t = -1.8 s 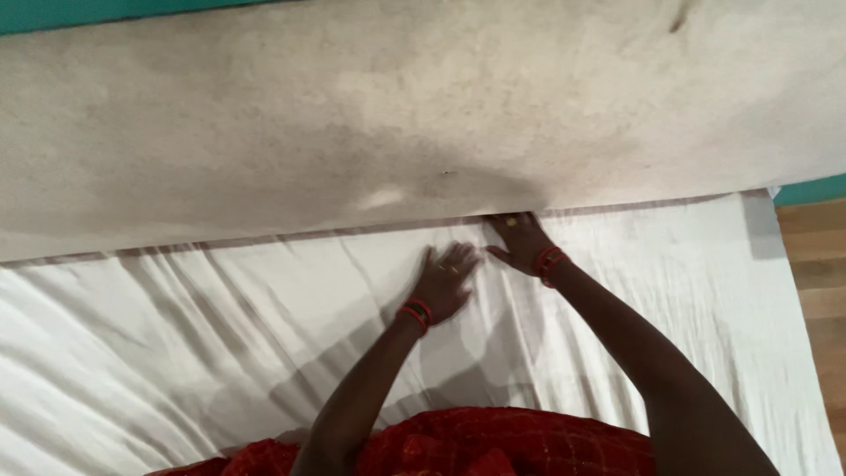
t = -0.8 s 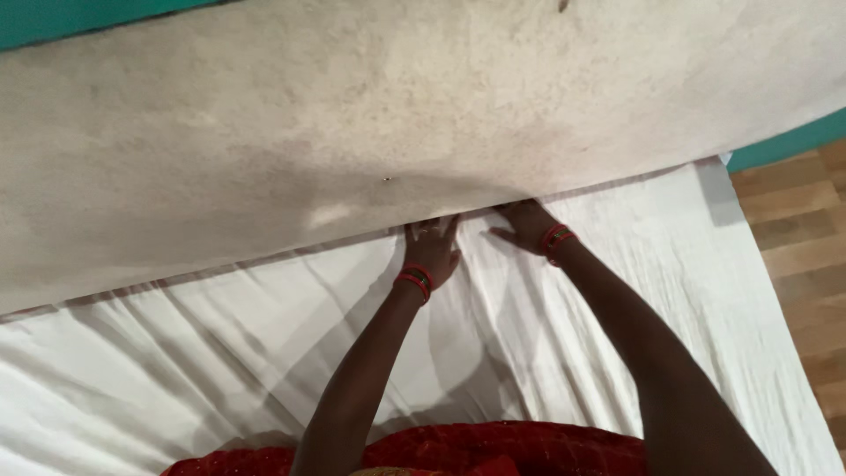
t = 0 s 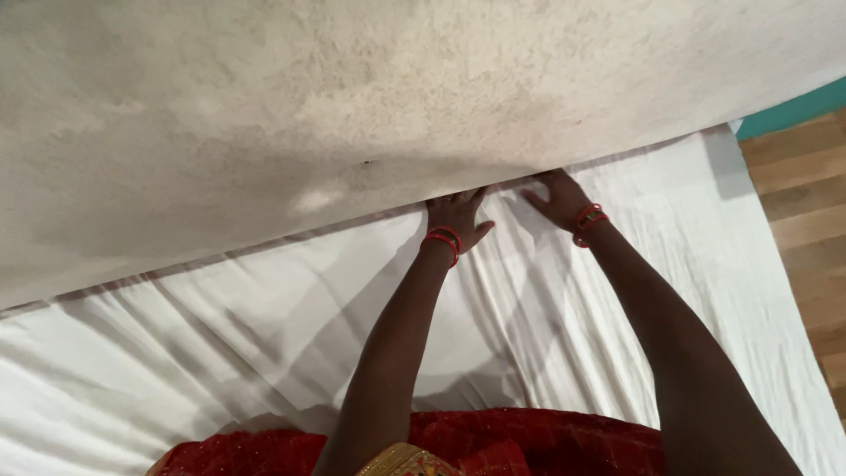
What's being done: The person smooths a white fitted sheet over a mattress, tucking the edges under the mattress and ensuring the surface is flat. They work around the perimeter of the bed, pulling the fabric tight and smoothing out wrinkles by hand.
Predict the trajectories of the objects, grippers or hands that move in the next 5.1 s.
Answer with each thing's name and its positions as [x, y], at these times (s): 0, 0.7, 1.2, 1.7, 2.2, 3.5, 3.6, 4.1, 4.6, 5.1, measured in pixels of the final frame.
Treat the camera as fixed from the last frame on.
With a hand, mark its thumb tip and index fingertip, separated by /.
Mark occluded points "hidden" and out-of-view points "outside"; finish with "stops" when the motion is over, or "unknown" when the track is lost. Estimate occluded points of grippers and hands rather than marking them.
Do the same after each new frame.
white fitted sheet: [297, 344] [324, 331] [270, 350] [251, 370] [228, 367] [262, 358] [292, 367] [257, 404] [219, 416] [183, 427]
left hand: [491, 227]/[484, 182] [533, 227]/[525, 178] [439, 259]/[433, 217] [443, 262]/[429, 217] [378, 297]/[379, 257] [330, 393]/[323, 354] [280, 380]/[259, 347] [171, 432]/[152, 450] [123, 434]/[104, 438] [276, 343]/[261, 308]
right hand: [523, 195]/[524, 176] [527, 195]/[545, 158] [470, 251]/[461, 205] [464, 250]/[453, 205] [414, 306]/[388, 257] [384, 248]/[360, 207] [381, 248]/[357, 206] [387, 253]/[366, 221] [364, 308]/[340, 237] [368, 309]/[351, 235]

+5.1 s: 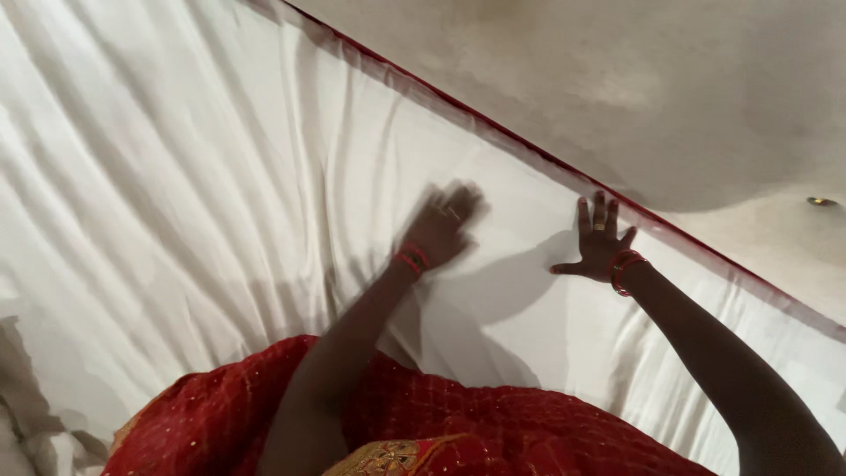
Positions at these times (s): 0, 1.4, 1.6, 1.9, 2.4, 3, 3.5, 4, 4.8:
white fitted sheet: [337, 238] [337, 207] [329, 208] [326, 204] [320, 206] [319, 189] [246, 175] [208, 168] [207, 166]
left hand: [471, 243]/[480, 204] [337, 69]/[342, 38] [342, 69]/[340, 35] [368, 87]/[368, 49] [375, 126]/[386, 79] [340, 72]/[337, 37] [203, 83]/[208, 49] [140, 105]/[131, 107] [202, 48]/outside
right hand: [552, 274]/[585, 199] [451, 174]/[487, 124] [431, 164]/[464, 119] [419, 138]/[461, 101] [418, 133]/[459, 91] [383, 126]/[423, 76] [406, 123]/[435, 95] [331, 115]/[352, 62] [331, 110]/[356, 50]

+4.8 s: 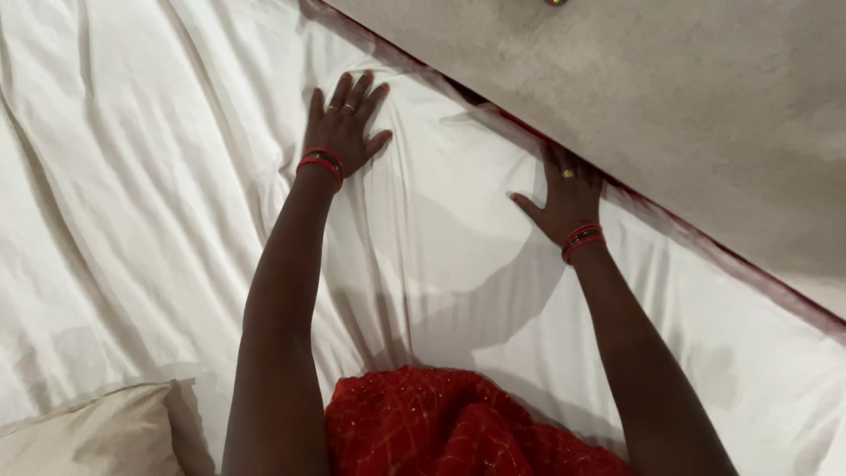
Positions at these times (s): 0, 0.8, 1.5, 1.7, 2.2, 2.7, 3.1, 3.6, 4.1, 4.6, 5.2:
white fitted sheet: [377, 251] [397, 247] [427, 271] [445, 276] [451, 243] [424, 270] [456, 277] [470, 281] [483, 292] [546, 305] [573, 332]
left hand: [388, 135]/[381, 87] [439, 112]/[435, 73] [489, 122]/[482, 99] [491, 114]/[485, 83] [578, 260]/[607, 227] [596, 201]/[594, 160] [643, 275]/[664, 232] [674, 242]/[662, 196] [705, 290]/[711, 247] [740, 285]/[724, 237] [742, 302]/[761, 264]
right hand: [509, 199]/[546, 141] [531, 183]/[550, 147] [527, 186]/[554, 141] [554, 190]/[569, 150] [608, 236]/[643, 195] [642, 255]/[672, 219] [652, 259]/[680, 226] [671, 261]/[716, 235] [705, 306]/[722, 258] [756, 332]/[790, 280] [804, 345]/[827, 306]

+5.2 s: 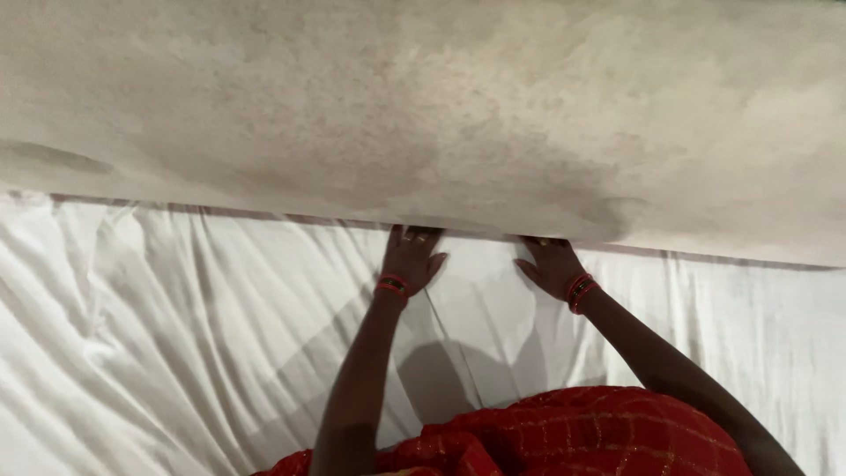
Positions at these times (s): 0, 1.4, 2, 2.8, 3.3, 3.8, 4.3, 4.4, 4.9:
white fitted sheet: [317, 337] [341, 331] [310, 326] [291, 328] [291, 332] [302, 329] [324, 325] [326, 326] [343, 318]
left hand: [447, 254]/[442, 220] [521, 395]/[540, 361] [411, 343]/[407, 321] [404, 276]/[402, 249] [416, 248]/[397, 218] [471, 254]/[454, 224] [481, 257]/[470, 219] [505, 272]/[504, 232] [521, 270]/[518, 236]
right hand: [517, 264]/[515, 228] [525, 278]/[525, 241] [523, 276]/[523, 239] [518, 276]/[520, 237] [515, 270]/[524, 230] [508, 264]/[521, 227] [538, 253]/[553, 227] [539, 254]/[550, 228] [588, 258]/[602, 237]

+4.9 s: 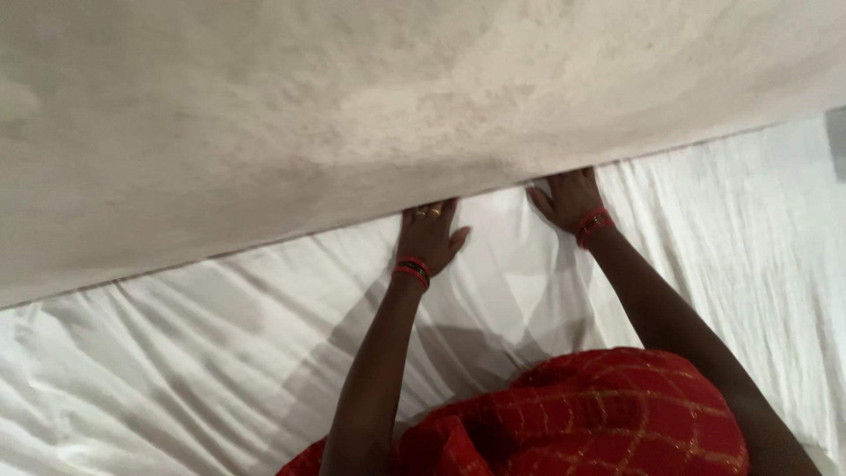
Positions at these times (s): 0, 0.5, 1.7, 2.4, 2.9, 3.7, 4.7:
white fitted sheet: [297, 344] [301, 338] [249, 391] [221, 394] [221, 386] [176, 396] [141, 427]
left hand: [466, 230]/[452, 195] [464, 227]/[452, 193] [381, 278]/[348, 241] [324, 265]/[296, 235] [322, 236]/[292, 218] [292, 339]/[282, 293] outside/[244, 466]
right hand: [534, 191]/[542, 164] [483, 224]/[486, 181] [485, 218]/[479, 181] [402, 279]/[386, 223] [398, 257]/[389, 200] [394, 243]/[377, 201] [287, 289]/[263, 250]

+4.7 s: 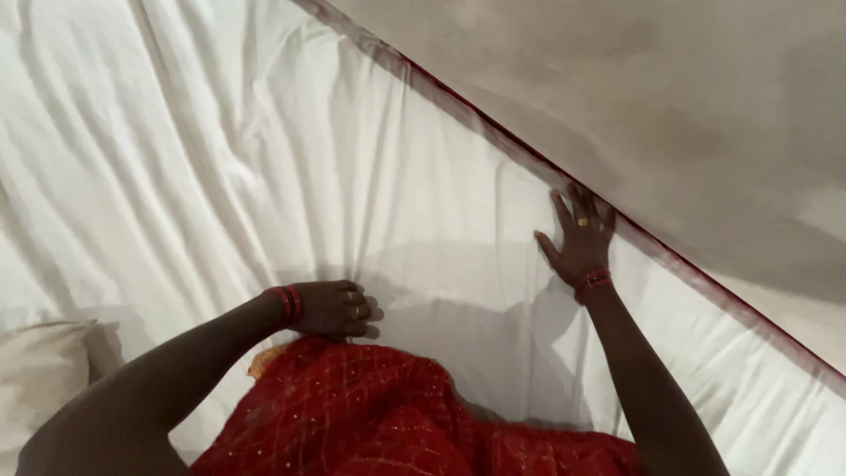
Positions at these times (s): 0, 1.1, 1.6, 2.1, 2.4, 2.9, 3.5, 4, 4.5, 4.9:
white fitted sheet: [330, 225] [285, 199] [234, 190] [227, 228] [283, 263] [297, 266] [298, 263] [279, 257] [196, 244] [174, 228]
left hand: [348, 347]/[371, 330] [352, 329]/[342, 320] [383, 133]/[379, 85] [380, 109]/[374, 79] [247, 282]/[218, 286] [197, 284]/[200, 293] [177, 336]/[170, 347] [77, 360]/[67, 360] [263, 128]/[255, 105] [283, 77]/[261, 28]
right hand: [535, 237]/[556, 195] [525, 205]/[553, 169] [402, 146]/[424, 88] [400, 155]/[420, 109] [401, 153]/[424, 113] [403, 168]/[454, 138] [424, 164]/[437, 118] [400, 157]/[415, 114] [410, 154]/[437, 101] [402, 147]/[434, 83]

